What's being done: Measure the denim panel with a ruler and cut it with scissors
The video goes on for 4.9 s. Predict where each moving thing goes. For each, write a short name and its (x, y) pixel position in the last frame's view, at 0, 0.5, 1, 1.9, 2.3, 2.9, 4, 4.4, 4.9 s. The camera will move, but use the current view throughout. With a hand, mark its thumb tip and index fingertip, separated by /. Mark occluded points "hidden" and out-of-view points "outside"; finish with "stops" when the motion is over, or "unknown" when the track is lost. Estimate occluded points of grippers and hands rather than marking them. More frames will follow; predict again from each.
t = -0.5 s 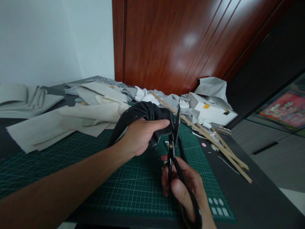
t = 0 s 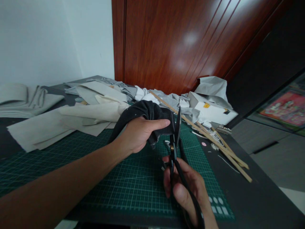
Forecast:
dark denim panel: (149, 111) (149, 111) (150, 111) (150, 113) (150, 113) (151, 114) (151, 115) (152, 116) (153, 118)
left hand: (175, 122)/(172, 121) (174, 122)/(173, 121) (174, 121)/(174, 119) (176, 121)/(174, 123) (175, 122)/(175, 123) (174, 122)/(174, 125) (176, 124)/(174, 126) (177, 126)/(175, 128) (177, 129)/(177, 133)
right hand: (174, 188)/(164, 161) (172, 189)/(164, 162) (171, 188)/(164, 164) (170, 187)/(164, 166) (169, 185)/(165, 167) (164, 179)/(163, 169) (162, 179)/(163, 171) (164, 182)/(164, 170) (164, 179)/(165, 170)

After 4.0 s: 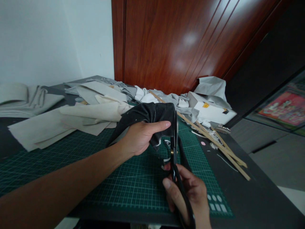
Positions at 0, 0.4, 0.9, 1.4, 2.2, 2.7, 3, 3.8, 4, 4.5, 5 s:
left hand: (175, 123)/(173, 125) (176, 125)/(174, 127) (176, 128)/(176, 132) (176, 128)/(175, 130) (175, 131)/(175, 134) (175, 133)/(173, 135) (170, 111)/(170, 112) (171, 120)/(171, 115) (172, 121)/(172, 111) (177, 125)/(176, 122) (176, 126)/(175, 127)
right hand: (162, 177)/(162, 170) (164, 179)/(163, 169) (164, 176)/(165, 168) (162, 176)/(164, 169) (162, 176)/(164, 168) (162, 175)/(163, 168) (162, 177)/(163, 169) (159, 180)/(162, 168) (160, 183)/(162, 168) (164, 183)/(164, 163) (164, 181)/(164, 164)

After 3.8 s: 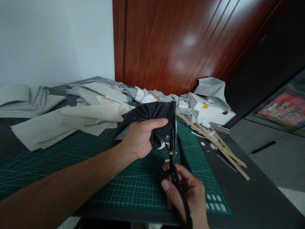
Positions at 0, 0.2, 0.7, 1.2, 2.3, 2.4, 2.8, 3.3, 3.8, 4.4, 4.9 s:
dark denim panel: (152, 113) (153, 113) (156, 117) (156, 117) (156, 117) (156, 117) (156, 116) (157, 112) (161, 126) (165, 136) (162, 136)
black tailor's scissors: (173, 156) (172, 156) (174, 153) (174, 153) (175, 154) (175, 154) (172, 155) (199, 152) (196, 109) (193, 119) (180, 123)
left hand: (171, 121)/(172, 116) (172, 121)/(172, 112) (178, 125)/(176, 122) (177, 126)/(175, 127) (176, 126)/(175, 128) (177, 126)/(175, 128) (177, 125)/(174, 123) (172, 121)/(170, 105) (178, 136)/(174, 119) (168, 119)/(173, 120) (177, 145)/(177, 135)
right hand: (160, 180)/(162, 168) (161, 182)/(162, 168) (164, 182)/(165, 163) (164, 180)/(164, 164) (162, 178)/(164, 168) (162, 178)/(164, 168) (162, 186)/(161, 169) (192, 180)/(186, 166) (182, 109)/(185, 112) (180, 128)/(186, 124) (169, 135)/(176, 126)

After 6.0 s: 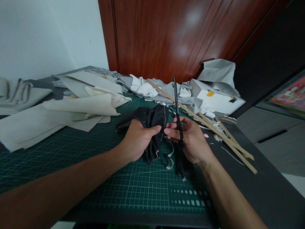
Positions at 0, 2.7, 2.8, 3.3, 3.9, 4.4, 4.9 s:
dark denim panel: (152, 122) (137, 92) (137, 92) (136, 94) (140, 100) (141, 98) (143, 98)
black tailor's scissors: (178, 118) (163, 164) (164, 163) (165, 162) (167, 162) (165, 152) (167, 144)
left hand: (170, 127)/(166, 118) (171, 91)/(157, 85) (172, 90)/(158, 84) (168, 92)/(160, 82) (172, 102)/(169, 102) (164, 101)/(161, 100) (176, 121)/(162, 127)
right hand: (163, 134)/(173, 122) (144, 227)/(155, 177) (142, 220)/(155, 174) (145, 214)/(153, 176) (148, 216)/(155, 175) (147, 199)/(153, 163) (157, 187)/(157, 157)

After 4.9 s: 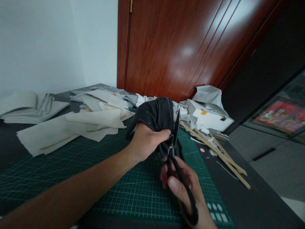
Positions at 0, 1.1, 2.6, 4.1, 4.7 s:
dark denim panel: (155, 116) (158, 123) (160, 124) (157, 119) (156, 120)
left hand: (178, 134)/(168, 138) (170, 151)/(169, 145) (176, 131)/(173, 126) (173, 128)/(168, 123) (173, 129)/(167, 127)
right hand: (166, 182)/(163, 162) (172, 184)/(166, 166) (176, 189)/(166, 165) (162, 183)/(163, 169) (159, 185)/(162, 169)

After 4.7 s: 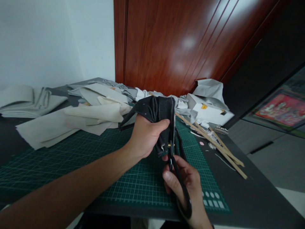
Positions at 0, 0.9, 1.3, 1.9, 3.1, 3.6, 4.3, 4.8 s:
dark denim panel: (156, 112) (158, 111) (157, 110) (156, 111) (155, 112) (156, 111) (154, 107) (154, 106)
black tailor's scissors: (171, 148) (171, 149) (171, 149) (171, 150) (171, 154) (170, 155) (170, 159) (168, 161)
left hand: (173, 121)/(167, 119) (175, 123)/(166, 119) (174, 123)/(167, 117) (176, 121)/(168, 112) (174, 119)/(169, 114) (171, 117)/(171, 114) (166, 113)/(168, 108) (166, 113)/(168, 108)
right hand: (159, 175)/(162, 160) (157, 177)/(162, 163) (156, 176)/(161, 163) (156, 175)/(161, 163) (163, 180)/(161, 170) (166, 191)/(159, 171) (160, 192)/(159, 171) (165, 205)/(158, 177)

